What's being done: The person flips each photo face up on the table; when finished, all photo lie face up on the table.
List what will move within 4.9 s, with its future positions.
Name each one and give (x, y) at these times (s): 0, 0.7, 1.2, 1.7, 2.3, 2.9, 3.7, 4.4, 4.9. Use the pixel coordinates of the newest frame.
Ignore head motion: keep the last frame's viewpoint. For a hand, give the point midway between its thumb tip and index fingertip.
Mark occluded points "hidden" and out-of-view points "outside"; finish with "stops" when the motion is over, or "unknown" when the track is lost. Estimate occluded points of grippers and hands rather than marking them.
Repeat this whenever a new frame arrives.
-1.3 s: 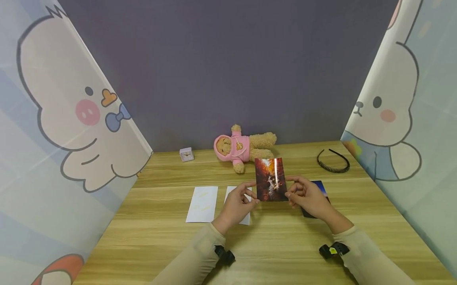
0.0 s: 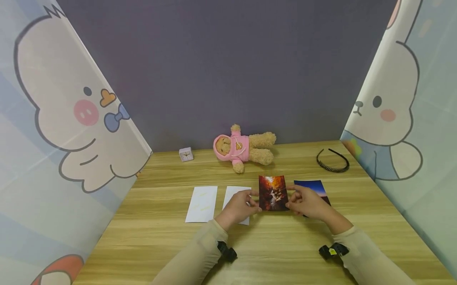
left hand: (262, 205) (263, 208) (264, 209) (264, 210) (259, 210) (239, 206) (228, 213) (231, 219) (232, 220)
right hand: (287, 198) (290, 202) (290, 206) (290, 205) (287, 203) (270, 204) (248, 207) (243, 219) (243, 221)

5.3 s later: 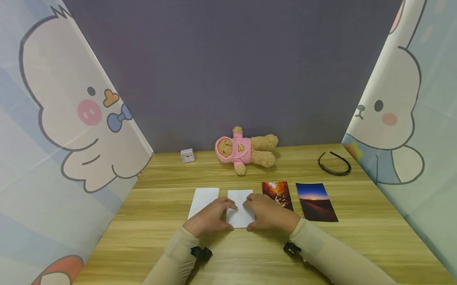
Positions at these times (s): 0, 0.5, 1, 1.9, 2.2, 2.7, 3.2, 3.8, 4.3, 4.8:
pink sky photo with silhouettes: (240, 208) (241, 208) (240, 206) (241, 199) (240, 198) (242, 199) (239, 196) (239, 192) (240, 188) (241, 187)
left hand: (234, 224) (234, 225) (234, 223) (234, 210) (232, 207) (231, 203) stops
right hand: (246, 225) (247, 225) (247, 223) (249, 215) (251, 211) (251, 208) (249, 204) (251, 198) (252, 191) (254, 188)

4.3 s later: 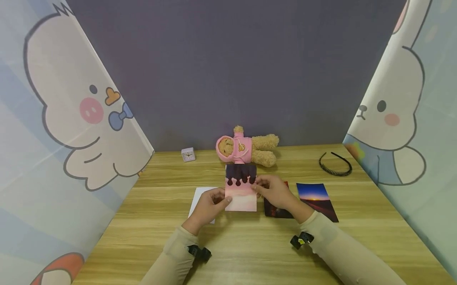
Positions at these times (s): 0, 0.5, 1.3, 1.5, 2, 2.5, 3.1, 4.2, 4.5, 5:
pink sky photo with silhouettes: (241, 188) (242, 186) (243, 187) (244, 187) (245, 192) (248, 201) (247, 200) (245, 192) stops
right hand: (252, 191) (255, 188) (256, 187) (258, 184) (256, 181) (255, 183) (258, 187) (267, 194) (267, 197) (266, 198)

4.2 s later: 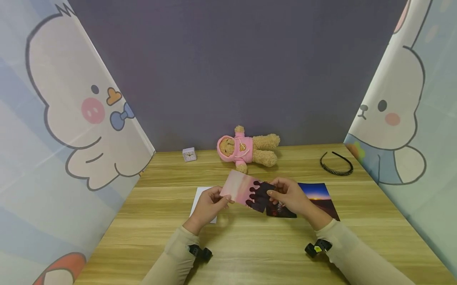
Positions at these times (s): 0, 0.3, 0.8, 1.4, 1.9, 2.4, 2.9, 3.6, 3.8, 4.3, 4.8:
right hand: (269, 193) (268, 196) (268, 197) (266, 199) (266, 203) (265, 204) (263, 207) (262, 206) (261, 204) (261, 197) (260, 199)

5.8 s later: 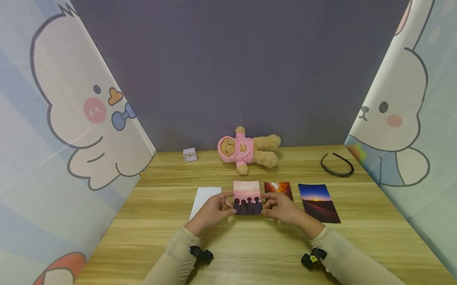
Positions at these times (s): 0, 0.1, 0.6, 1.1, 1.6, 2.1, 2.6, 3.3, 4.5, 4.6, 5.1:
left hand: (235, 205) (235, 206) (234, 209) (234, 212) (234, 214) (230, 208) (212, 205) (196, 212) (194, 219) stops
right hand: (262, 207) (262, 207) (262, 210) (260, 211) (261, 212) (259, 211) (241, 209) (216, 214) (210, 222) stops

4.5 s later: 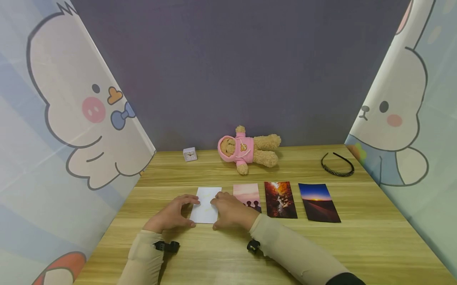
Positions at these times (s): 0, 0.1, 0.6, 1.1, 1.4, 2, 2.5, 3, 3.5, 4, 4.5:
ramen bowl photo: (205, 205) (206, 205) (206, 203) (207, 201) (208, 200) (206, 195) stops
left hand: (195, 219) (195, 218) (196, 217) (195, 214) (195, 210) (192, 202) stops
right hand: (210, 221) (210, 222) (209, 223) (208, 221) (208, 218) (210, 204) (210, 192) (212, 185) stops

